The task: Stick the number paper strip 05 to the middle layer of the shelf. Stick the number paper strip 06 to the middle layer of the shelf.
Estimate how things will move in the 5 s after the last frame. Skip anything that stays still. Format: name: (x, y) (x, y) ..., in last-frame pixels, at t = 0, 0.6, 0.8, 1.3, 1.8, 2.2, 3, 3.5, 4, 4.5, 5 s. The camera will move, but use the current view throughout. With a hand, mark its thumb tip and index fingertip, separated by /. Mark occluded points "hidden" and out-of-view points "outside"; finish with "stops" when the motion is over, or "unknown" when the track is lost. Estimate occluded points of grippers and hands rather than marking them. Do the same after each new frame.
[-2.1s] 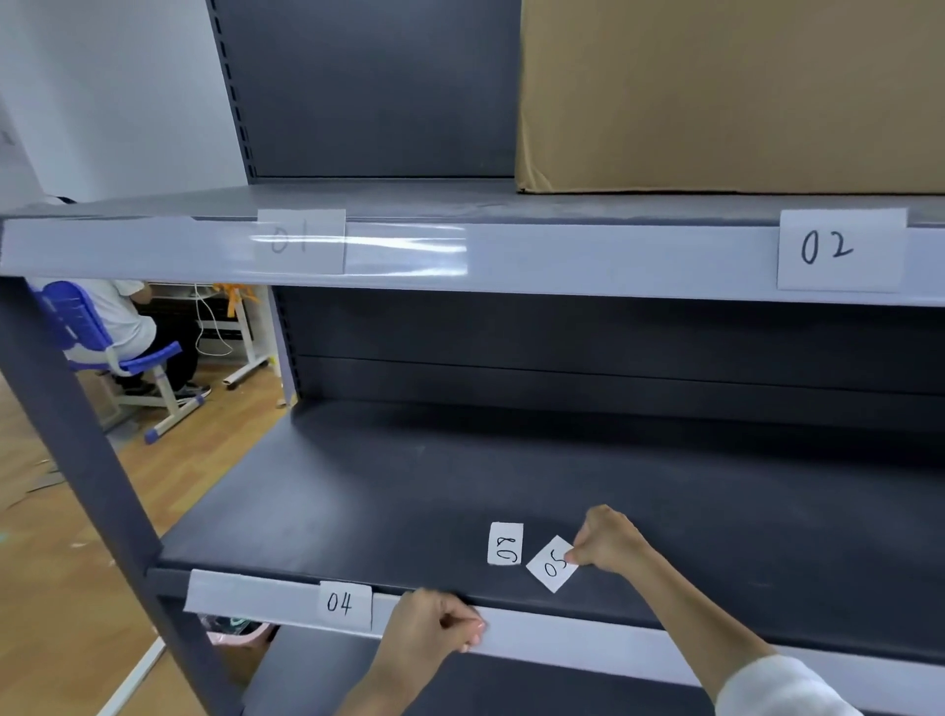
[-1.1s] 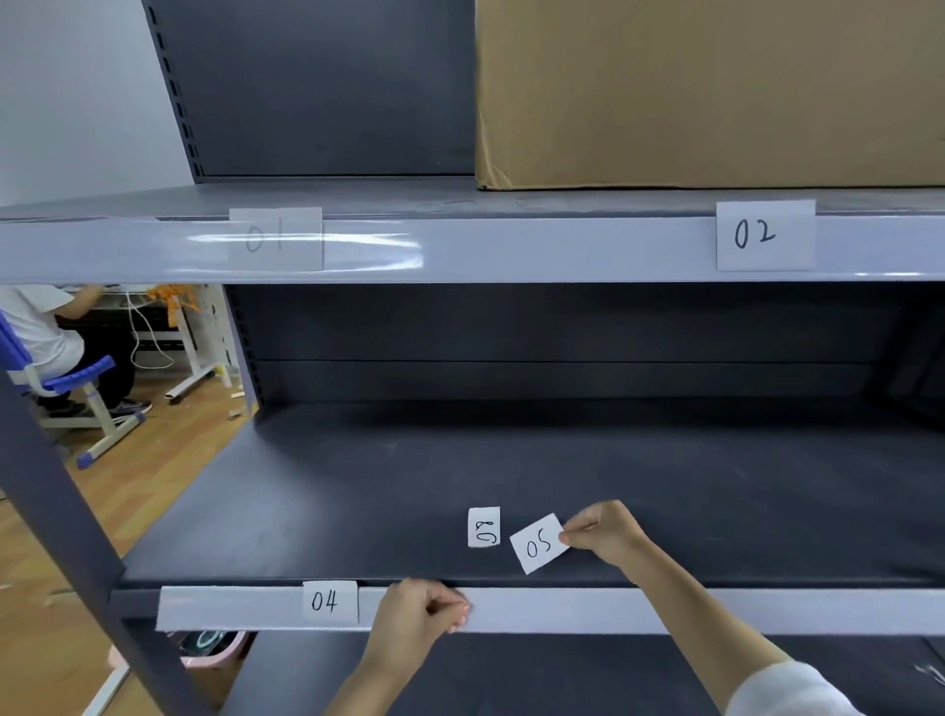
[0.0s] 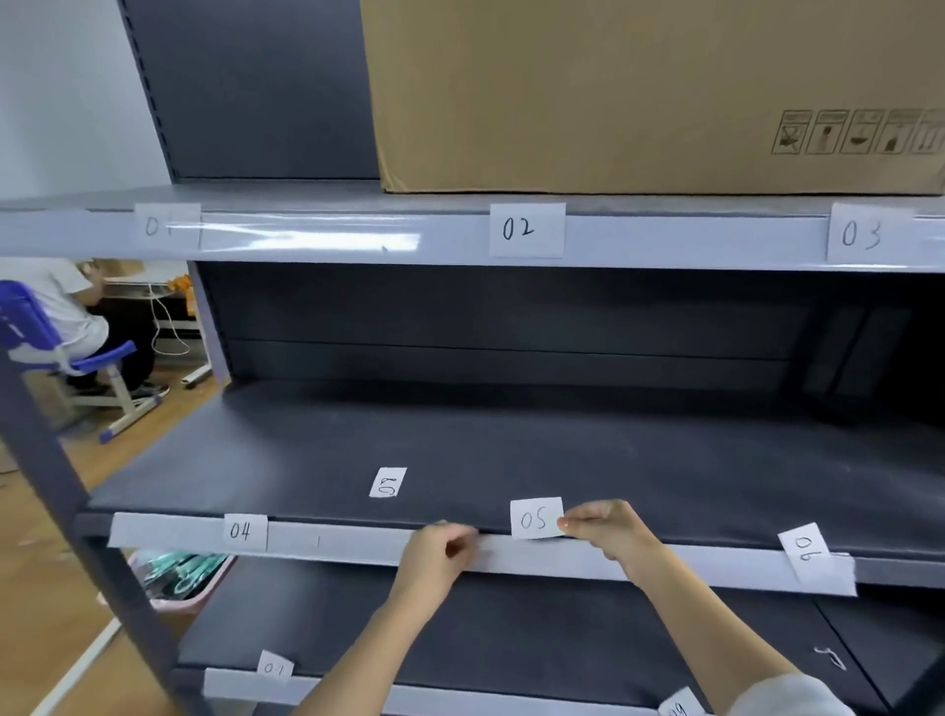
white paper strip numbered 05: (537, 518) (528, 511) (525, 515) (519, 524) (522, 541) stops
left hand: (474, 544)/(482, 532) (477, 605)/(484, 582) (475, 592)/(485, 579) (483, 531)/(490, 539) (484, 530)/(492, 535) (483, 528)/(490, 532) (484, 525)/(491, 528) (505, 531)/(510, 535) (667, 531)/(669, 537) (723, 529)/(725, 532) (736, 535)/(738, 537)
right hand: (560, 520)/(557, 522) (549, 515)/(547, 519) (546, 519)/(546, 521) (542, 529)/(543, 532) (546, 539)/(551, 543) (550, 524)/(538, 532) (553, 529)/(537, 544) (626, 531)/(617, 539) (844, 567)/(863, 583) (827, 553)/(825, 565) (822, 549)/(831, 556)

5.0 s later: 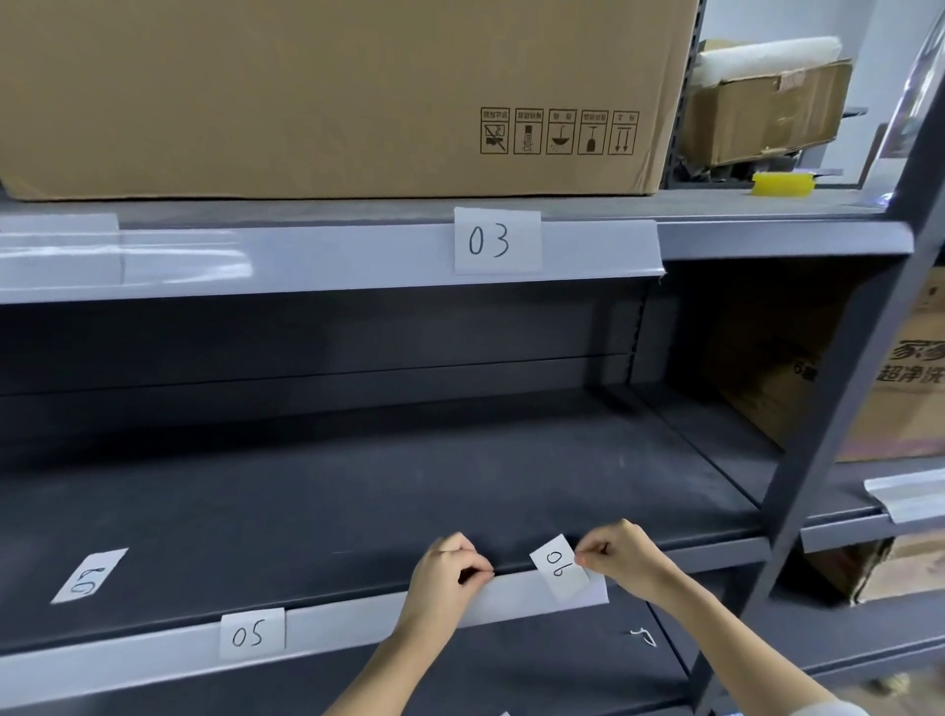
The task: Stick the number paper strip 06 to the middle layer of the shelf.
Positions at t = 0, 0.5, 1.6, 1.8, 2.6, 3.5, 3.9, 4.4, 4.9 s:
white paper strip numbered 06: (560, 567) (550, 568) (538, 585) (539, 584) (537, 586) (524, 595) stops
left hand: (494, 563)/(497, 564) (490, 566)/(493, 569) (486, 568)/(491, 568) (488, 567)/(491, 570) (490, 565)/(491, 566) (353, 603)/(359, 588) outside outside (5, 664)/outside
right hand: (578, 558)/(576, 569) (566, 542)/(562, 553) (556, 549)/(548, 562) (564, 556)/(555, 563) (561, 553)/(553, 560) (479, 569)/(475, 577) (246, 667)/(252, 642) (175, 640)/(167, 641) (110, 564)/(126, 555)

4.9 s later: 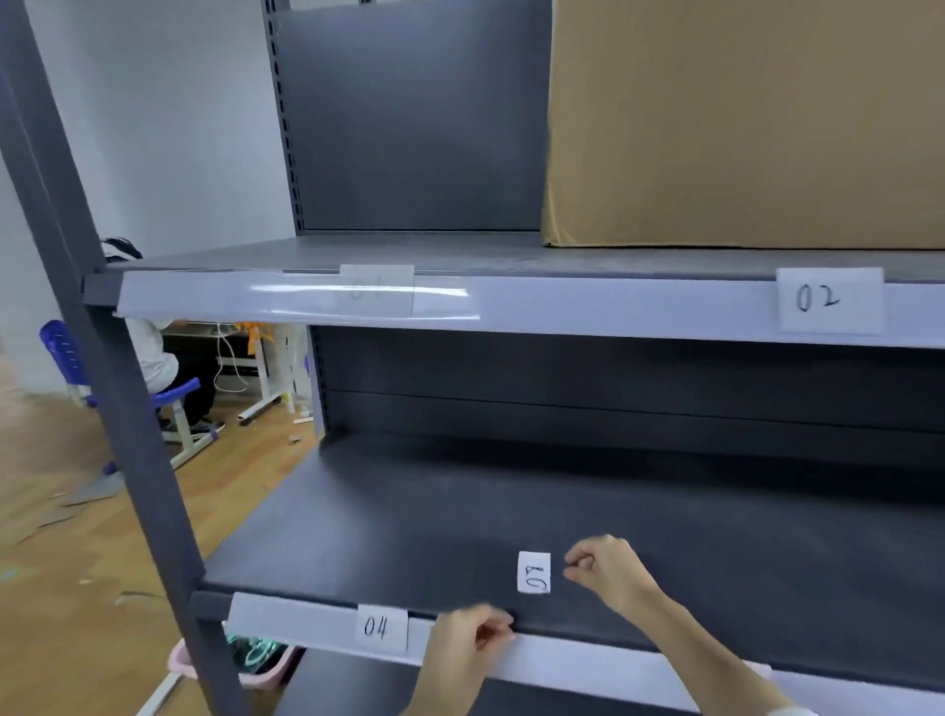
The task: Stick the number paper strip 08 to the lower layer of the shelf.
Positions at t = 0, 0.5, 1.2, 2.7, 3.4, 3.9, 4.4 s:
white paper strip numbered 08: (533, 571) (533, 571) (534, 571) (679, 694) outside outside outside
left hand: (511, 638)/(525, 639) (510, 632)/(517, 623) (508, 628)/(518, 622) outside outside outside outside
right hand: (565, 567)/(564, 561) (541, 557)/(546, 566) (545, 564)/(562, 568) (714, 703)/(715, 712) outside outside outside

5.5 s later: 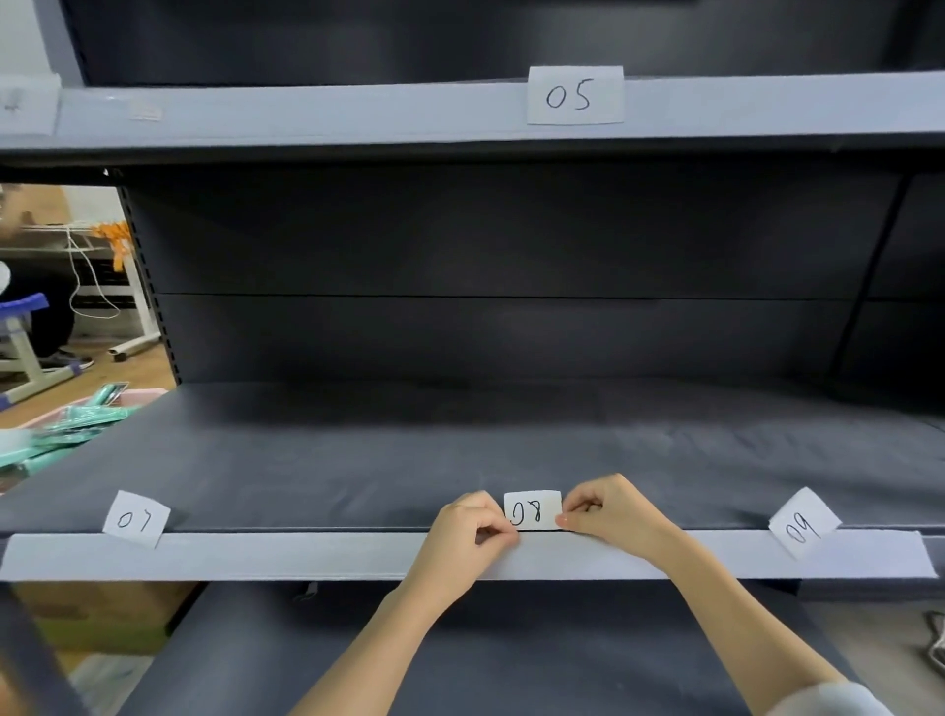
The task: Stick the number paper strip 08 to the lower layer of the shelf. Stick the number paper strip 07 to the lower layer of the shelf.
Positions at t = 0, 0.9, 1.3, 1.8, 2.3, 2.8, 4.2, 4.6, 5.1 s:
white paper strip numbered 08: (533, 511) (539, 528) (540, 535) (540, 542) (538, 547) (537, 549) hidden hidden hidden
white paper strip numbered 07: (136, 518) (136, 518) (136, 518) (136, 518) (136, 518) (136, 518) (136, 518) (136, 521) (130, 542)
left hand: (514, 529)/(518, 535) (509, 529)/(519, 535) (507, 532)/(517, 536) (504, 533)/(514, 535) (500, 533)/(511, 538) (472, 530)/(480, 533) (103, 534)/(113, 526) (107, 539)/(115, 529) (103, 541)/(111, 530)
right hand: (554, 517)/(563, 526) (558, 516)/(550, 506) (557, 514)/(553, 524) (559, 518)/(555, 527) (556, 517)/(552, 529) (557, 521)/(558, 533) (185, 504)/(183, 516) (171, 499)/(165, 506) (162, 509)/(161, 520)

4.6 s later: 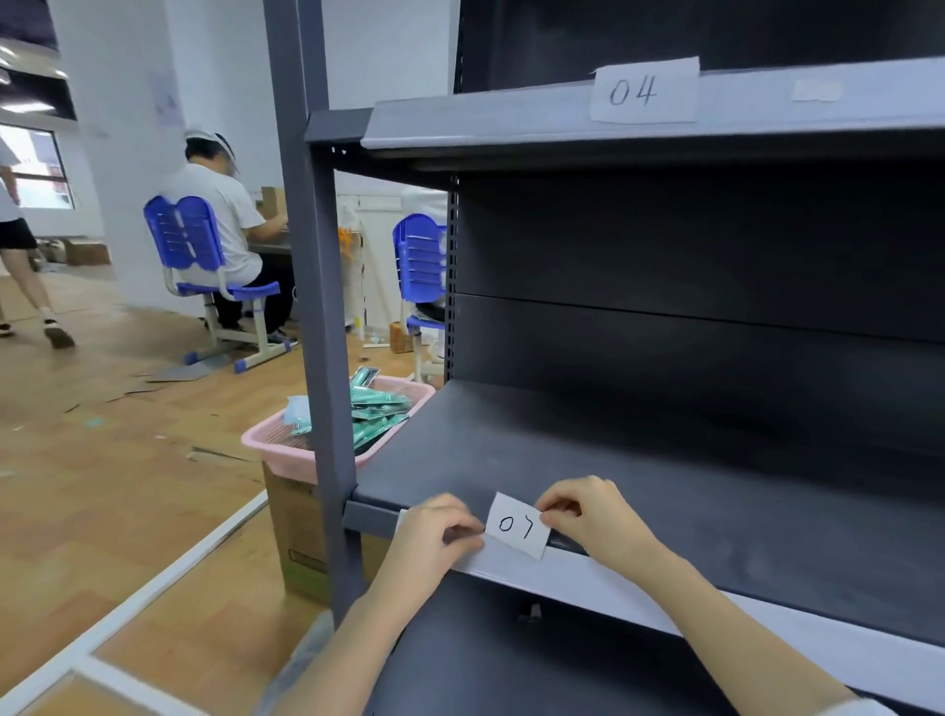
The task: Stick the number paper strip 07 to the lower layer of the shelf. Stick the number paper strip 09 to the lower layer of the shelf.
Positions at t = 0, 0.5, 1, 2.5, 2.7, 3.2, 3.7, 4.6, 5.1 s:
white paper strip numbered 07: (518, 526) (511, 545) (509, 557) hidden hidden hidden hidden hidden hidden
left hand: (480, 535)/(486, 526) (477, 536)/(482, 526) (477, 536)/(482, 527) outside outside outside outside outside outside
right hand: (546, 509)/(535, 514) (536, 517)/(527, 527) (541, 528)/(534, 541) outside outside outside outside outside outside

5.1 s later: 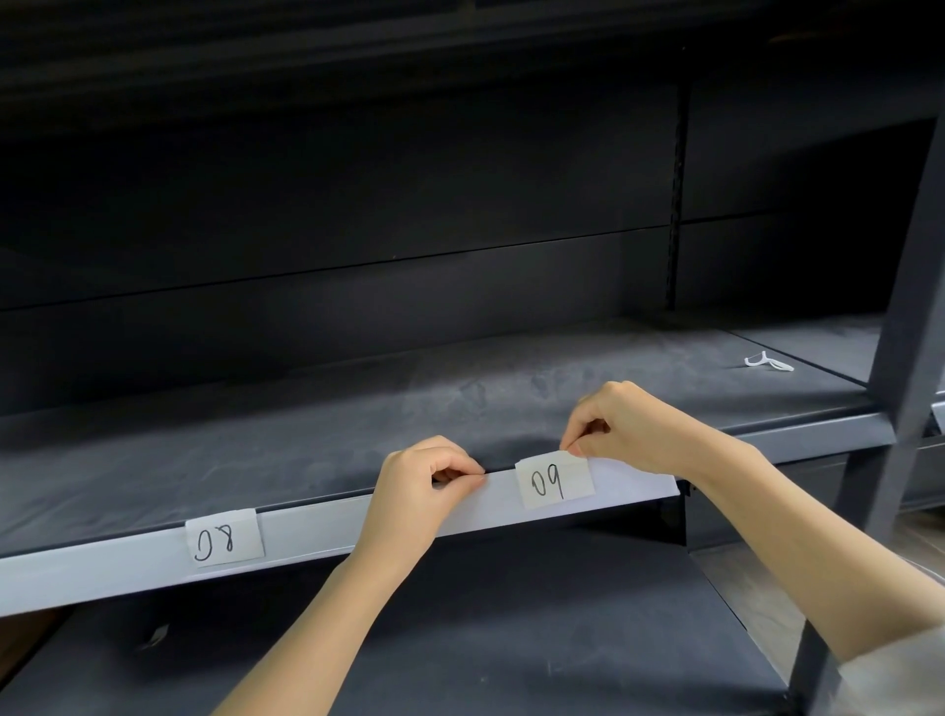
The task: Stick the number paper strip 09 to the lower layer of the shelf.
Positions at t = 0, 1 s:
white paper strip numbered 09: (554, 478) (529, 475)

